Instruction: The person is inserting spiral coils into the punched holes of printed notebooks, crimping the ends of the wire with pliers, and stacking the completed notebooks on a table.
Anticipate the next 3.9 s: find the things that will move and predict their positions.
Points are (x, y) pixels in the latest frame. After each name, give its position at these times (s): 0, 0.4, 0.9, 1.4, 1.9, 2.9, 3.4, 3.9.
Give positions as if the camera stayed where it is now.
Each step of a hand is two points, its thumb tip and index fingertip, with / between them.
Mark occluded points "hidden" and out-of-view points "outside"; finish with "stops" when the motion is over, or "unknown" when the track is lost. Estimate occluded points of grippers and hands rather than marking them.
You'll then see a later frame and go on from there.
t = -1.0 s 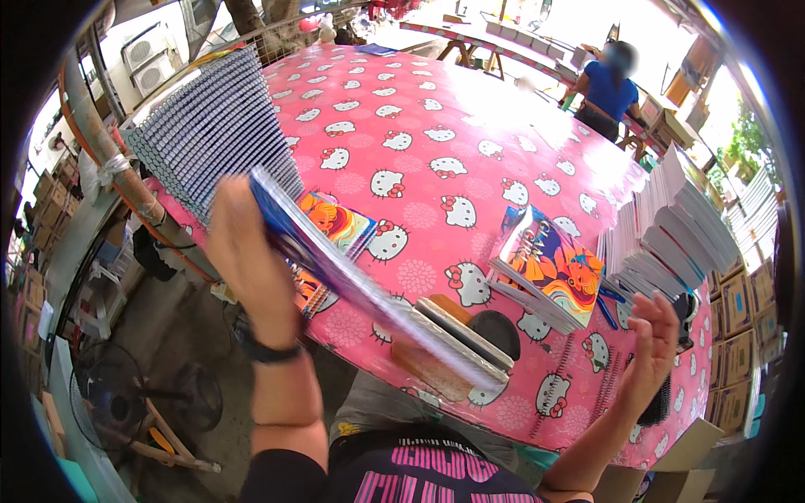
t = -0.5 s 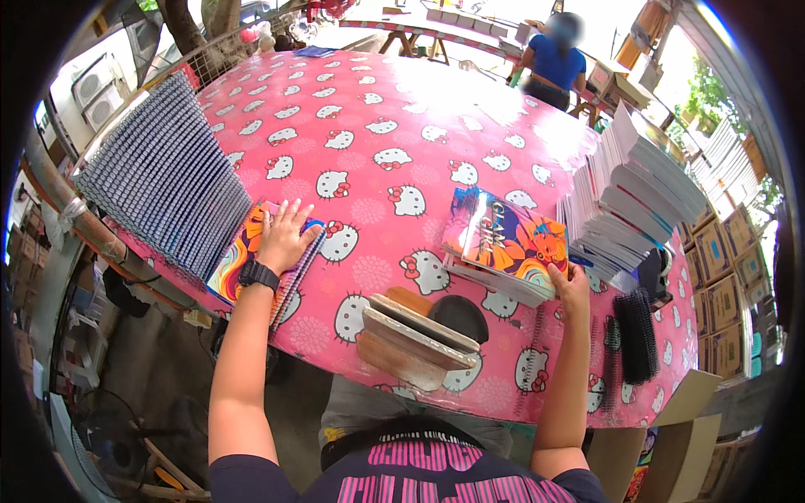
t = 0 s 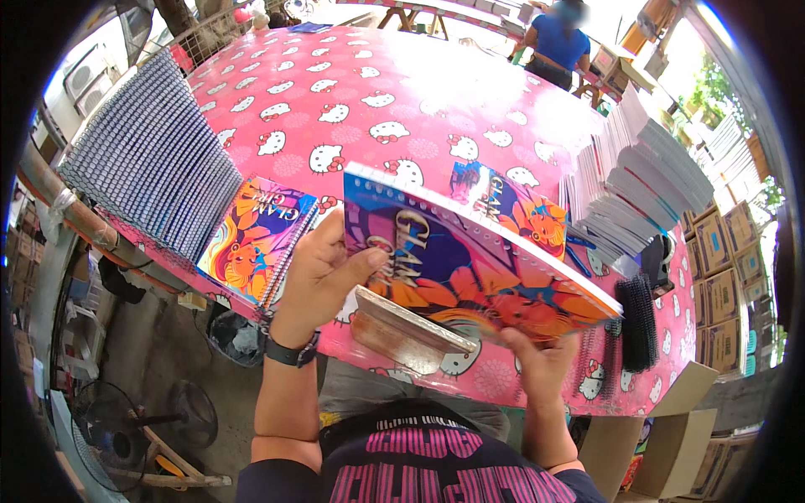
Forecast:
colorful Glam Girl notebook: (472, 264) (381, 299) (422, 306) (390, 285) (390, 297) (387, 292) (383, 291) (416, 310)
black spiral coil: (530, 342) (530, 342) (538, 308) (530, 338) (502, 360) (517, 379) (516, 375) (501, 375)
curved black rubber pad: (457, 296) (457, 296) (457, 296) (457, 296) (457, 296) (495, 338) (499, 325) (490, 335)
left hand: (383, 256)/(381, 218) (327, 261)/(334, 242) (438, 320)/(434, 271) (478, 334)/(483, 322) (481, 360)/(489, 344) (483, 353)/(481, 340) (475, 355)/(481, 329) (443, 345)/(450, 296)
right hand: (505, 329)/(524, 297) (530, 317)/(541, 302) (543, 314)/(549, 298) (512, 344)/(508, 326) (501, 322)/(493, 298) (486, 368)/(491, 328) (505, 349)/(489, 313) (497, 339)/(481, 321)

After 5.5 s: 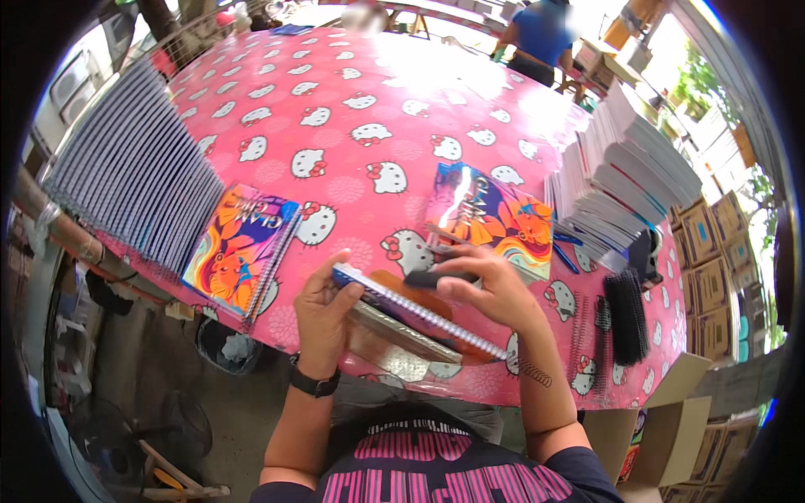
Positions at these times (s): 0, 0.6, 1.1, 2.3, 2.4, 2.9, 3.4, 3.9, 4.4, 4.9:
colorful Glam Girl notebook: (413, 314) (412, 311) (437, 322) (234, 213) (226, 255) (236, 247) stops
colorful Glam Girl notebook: (493, 219) (493, 219) (493, 219) (491, 216) (483, 213) (521, 225) (425, 294) (343, 307) (372, 311) (411, 321)
black spiral coil: (455, 331) (431, 316) (459, 324) (273, 265) (268, 270) (282, 249) stops
black spiral coil: (576, 340) (576, 340) (576, 340) (576, 340) (576, 340) (576, 340) (576, 340) (576, 340) (578, 325) (524, 341)
curved black rubber pad: (434, 278) (394, 272) (423, 284) stops
left hand: (358, 289)/(342, 252) (345, 283)/(343, 255) (393, 294)/(394, 274) (161, 259)/(174, 262) (171, 273)/(175, 280) (282, 256)/(240, 219) (327, 271)/(322, 244) (296, 285)/(290, 240) (306, 291)/(290, 255) (392, 314)/(343, 258)
right hand: (442, 296)/(435, 282) (422, 293)/(401, 275) (459, 324)/(458, 273) (538, 249)/(552, 236) (531, 245)/(547, 236) (561, 269)/(579, 260) (461, 358)/(468, 342) (501, 350)/(509, 327) (580, 321)/(586, 304) (521, 343)/(514, 314)

